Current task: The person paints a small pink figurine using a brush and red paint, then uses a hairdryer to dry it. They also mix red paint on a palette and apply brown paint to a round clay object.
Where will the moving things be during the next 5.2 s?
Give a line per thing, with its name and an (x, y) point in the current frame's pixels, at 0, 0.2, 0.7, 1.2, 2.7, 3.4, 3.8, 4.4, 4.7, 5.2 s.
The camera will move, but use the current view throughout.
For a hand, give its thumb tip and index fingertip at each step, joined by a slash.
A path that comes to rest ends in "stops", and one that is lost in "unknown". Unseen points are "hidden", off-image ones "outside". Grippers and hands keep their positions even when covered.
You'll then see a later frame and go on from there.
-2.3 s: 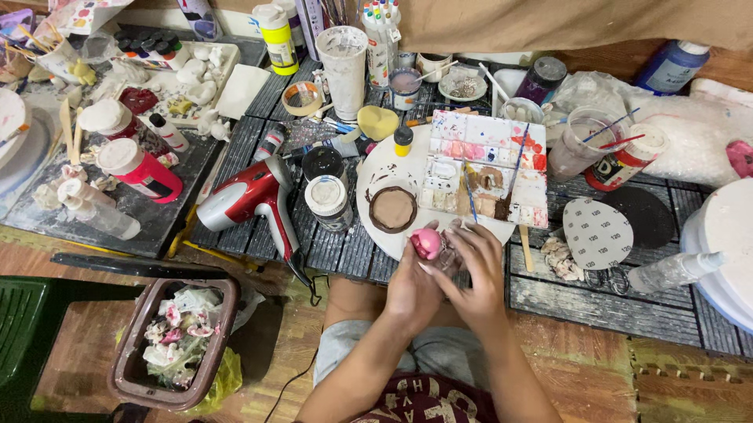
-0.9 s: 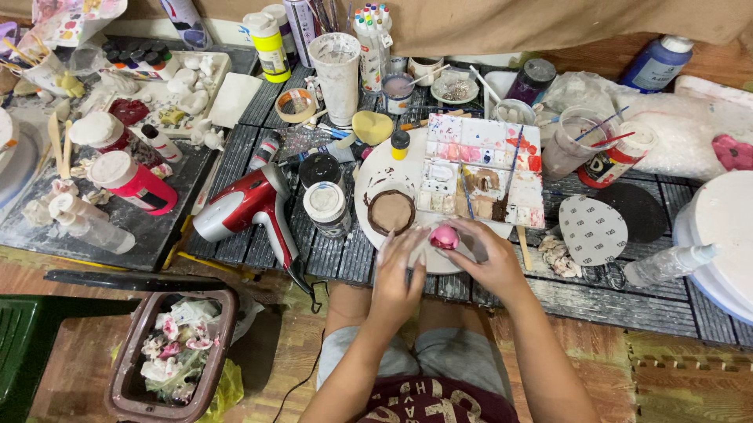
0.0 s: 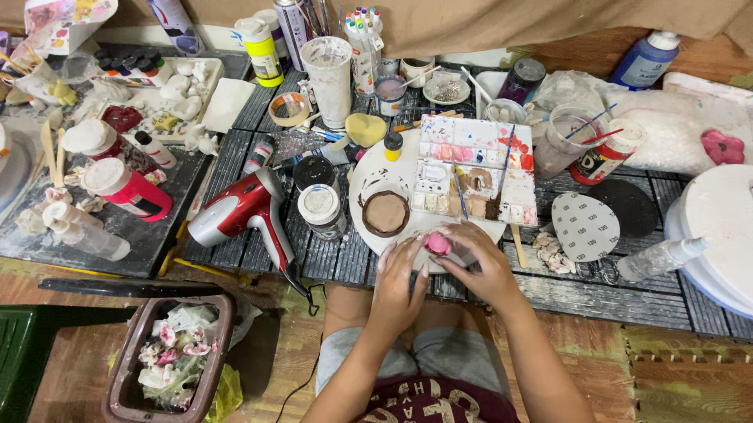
red paint jar: (602, 156) (602, 156) (602, 156) (602, 156) (602, 156) (666, 151) (484, 181) (432, 191) (440, 199) (466, 242)
white paint jar lid: (626, 134) (626, 134) (626, 134) (626, 134) (626, 134) (721, 163) (539, 163) (483, 183) (515, 197) (521, 259)
left hand: (424, 270)/(421, 238) (422, 269)/(418, 239) (417, 267)/(411, 241) (414, 261)/(407, 233) (416, 195)/(418, 171) (466, 180)/(462, 132) (487, 202)/(451, 150) (400, 172)/(413, 174) (406, 179)/(413, 174) (437, 203)/(450, 214)
right hand: (441, 260)/(448, 232) (439, 264)/(444, 235) (433, 262)/(438, 238) (427, 251)/(439, 226) (603, 191)/(658, 152) (668, 170)/(736, 155) (538, 144)/(531, 139) (488, 242)/(476, 167) (500, 233)/(483, 178) (510, 283)/(515, 286)

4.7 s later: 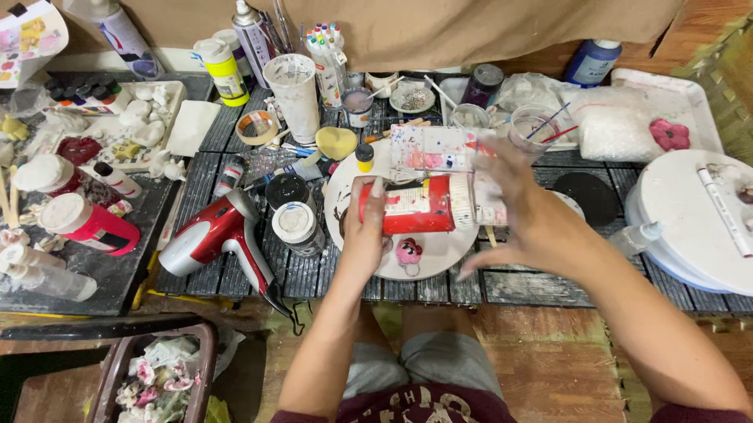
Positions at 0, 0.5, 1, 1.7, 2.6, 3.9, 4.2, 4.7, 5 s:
red paint jar: (414, 206) (444, 246) (418, 203) (362, 210) (364, 224) (378, 256) (365, 255) stops
white paint jar lid: (485, 200) (495, 256) (573, 208) (500, 269) (507, 272) stops
blue-handled paintbrush: (436, 204) (436, 204) (436, 204) (436, 204) (465, 188) (627, 269) (618, 285) (576, 282) (563, 279)
left hand: (379, 190)/(385, 184) (411, 210)/(426, 219) (374, 197)/(406, 223) (320, 222)/(353, 212) (316, 233)/(345, 218) (326, 250)/(351, 227) stops
right hand: (475, 235)/(453, 183) (489, 283)/(493, 285) (557, 240)/(596, 206) (467, 265)/(483, 240) (461, 177)/(464, 173) (696, 298)/(668, 293) (670, 300)/(654, 302) (609, 282)/(602, 285) (603, 283)/(594, 286)

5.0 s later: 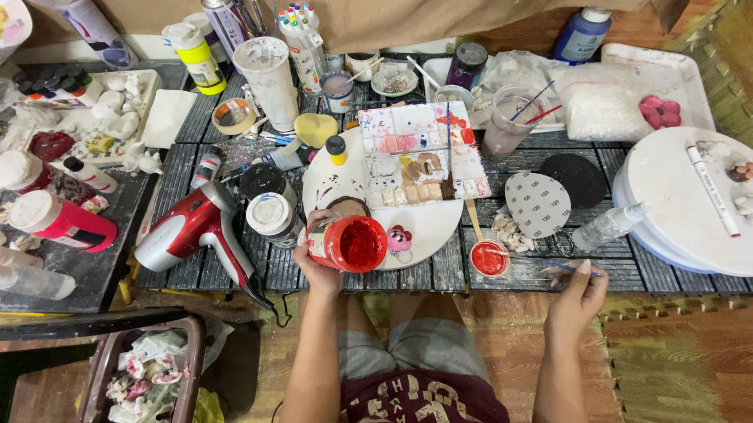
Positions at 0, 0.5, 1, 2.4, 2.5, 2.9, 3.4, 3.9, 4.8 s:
red paint jar: (347, 243) (361, 258) (362, 261) (331, 236) stops
blue-handled paintbrush: (547, 262) (494, 290) (402, 273) (429, 130) (425, 132) (423, 143) (421, 136) (420, 130) (413, 118)
left hand: (300, 240)/(328, 215) (313, 246)/(342, 223) (309, 247)/(341, 222) (286, 231)/(315, 209) stops
right hand: (587, 265)/(578, 268) (560, 308)/(537, 298) (412, 280)/(413, 278) (449, 122)/(447, 124) (439, 129)/(438, 128) (432, 150)/(429, 140) (434, 138)/(431, 137) (428, 126)/(425, 130) (418, 104)/(422, 107)

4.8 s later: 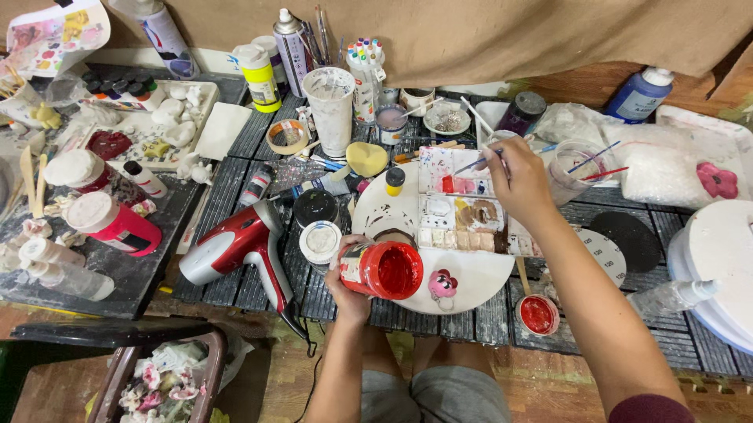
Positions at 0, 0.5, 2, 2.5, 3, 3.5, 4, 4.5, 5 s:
blue-handled paintbrush: (475, 163) (479, 164) (481, 137) (475, 136) (477, 142) (481, 159) (492, 186) (500, 188) (494, 197)
right hand: (488, 152)/(490, 155) (489, 150)/(490, 154) (493, 108)/(493, 121) (485, 103)/(487, 117) (483, 109)/(489, 126) (496, 138)/(495, 144) (520, 189)/(513, 179) (537, 202)/(529, 190) (532, 214)/(523, 202)

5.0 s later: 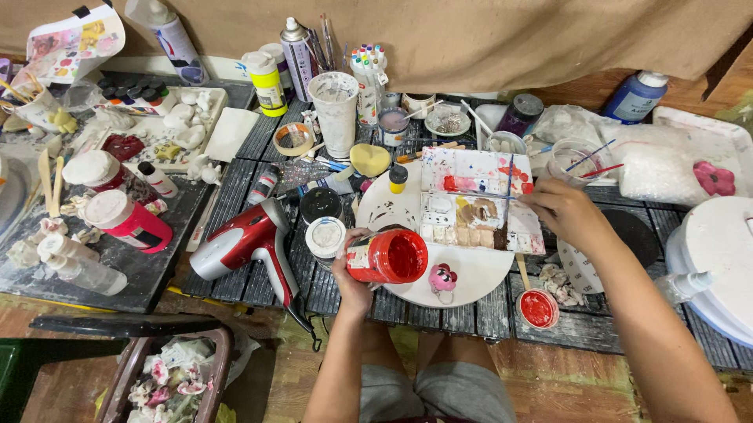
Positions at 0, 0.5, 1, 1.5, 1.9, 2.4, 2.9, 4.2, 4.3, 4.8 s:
blue-handled paintbrush: (494, 195) (501, 192) (499, 206) (503, 211) (503, 210) (511, 195) (507, 194) (508, 209) (508, 208) (518, 197)
right hand: (531, 211)/(523, 199) (544, 206)/(537, 194) (529, 222)/(522, 211) (538, 237)/(526, 223) (535, 226)/(529, 214) (552, 215)/(549, 203) (546, 211)/(540, 198) (549, 232)/(538, 219) (559, 234)/(542, 219) (561, 217)/(559, 205)

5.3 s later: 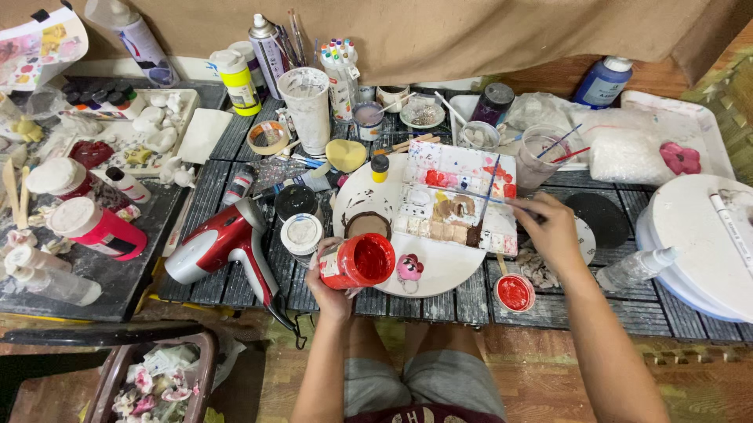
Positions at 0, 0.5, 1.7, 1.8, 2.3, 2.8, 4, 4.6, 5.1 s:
red paint jar: (356, 262) (355, 262) (457, 286) (460, 282) (470, 263) (439, 266) (431, 299) (458, 290) (510, 278)
white paint jar lid: (514, 293) (514, 293) (513, 277) (514, 273) (511, 255) (490, 264) (478, 298) (507, 284) (569, 275)
left hand: (313, 261)/(340, 244) (313, 264)/(337, 247) (426, 293)/(414, 259) (428, 286)/(417, 255) (438, 262)/(427, 235) (399, 258)/(402, 239) (411, 302)/(399, 270) (456, 316)/(444, 270) (463, 319)/(437, 249)
right hand: (514, 213)/(511, 198) (538, 276)/(573, 260) (537, 273)/(499, 244) (529, 263)/(504, 247) (510, 219)/(487, 260) (498, 252)/(498, 253) (490, 289)/(466, 271) (523, 271)/(482, 274) (563, 267)/(541, 258)

